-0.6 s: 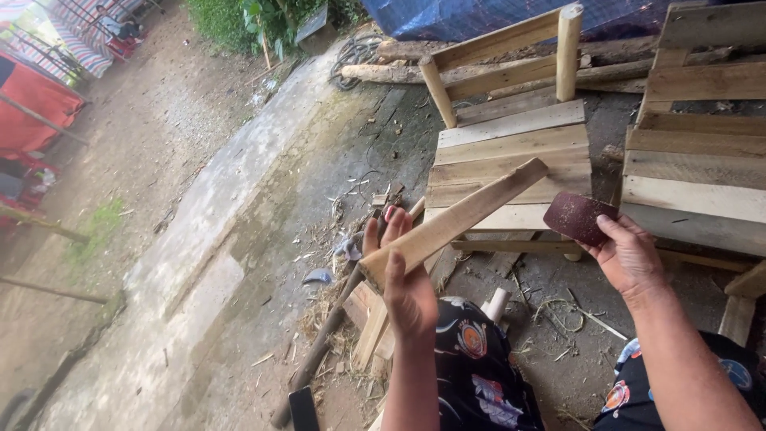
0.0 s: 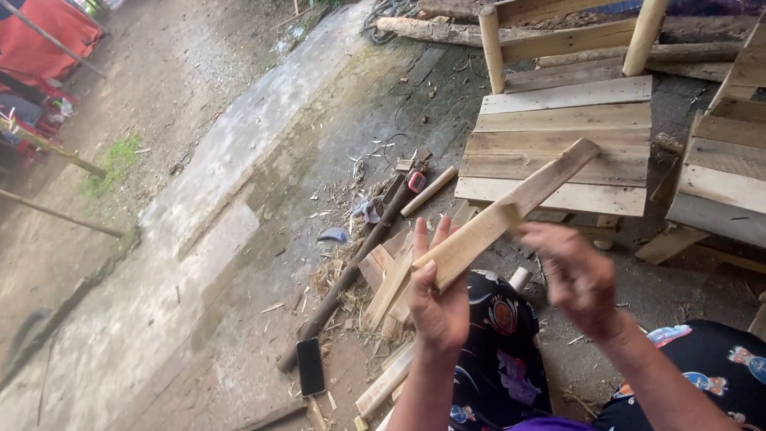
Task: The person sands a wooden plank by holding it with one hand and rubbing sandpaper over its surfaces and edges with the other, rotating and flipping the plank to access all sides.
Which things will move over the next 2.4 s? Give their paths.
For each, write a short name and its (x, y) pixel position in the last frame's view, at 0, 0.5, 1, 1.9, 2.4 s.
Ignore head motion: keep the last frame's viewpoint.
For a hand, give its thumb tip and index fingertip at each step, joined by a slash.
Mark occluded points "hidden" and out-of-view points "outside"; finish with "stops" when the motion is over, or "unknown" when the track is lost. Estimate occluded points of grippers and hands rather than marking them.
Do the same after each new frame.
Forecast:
piece of sandpaper: (512, 219) (480, 224) (463, 236) (484, 213) (488, 238)
left hand: (433, 267)/(417, 222) (415, 258)/(422, 224) (424, 260)/(431, 222) (432, 263)/(437, 219) (447, 262)/(446, 219)
right hand: (539, 249)/(527, 243) (495, 257)/(473, 250) (489, 256)/(466, 250) (497, 249)/(476, 240) (505, 269)/(495, 258)

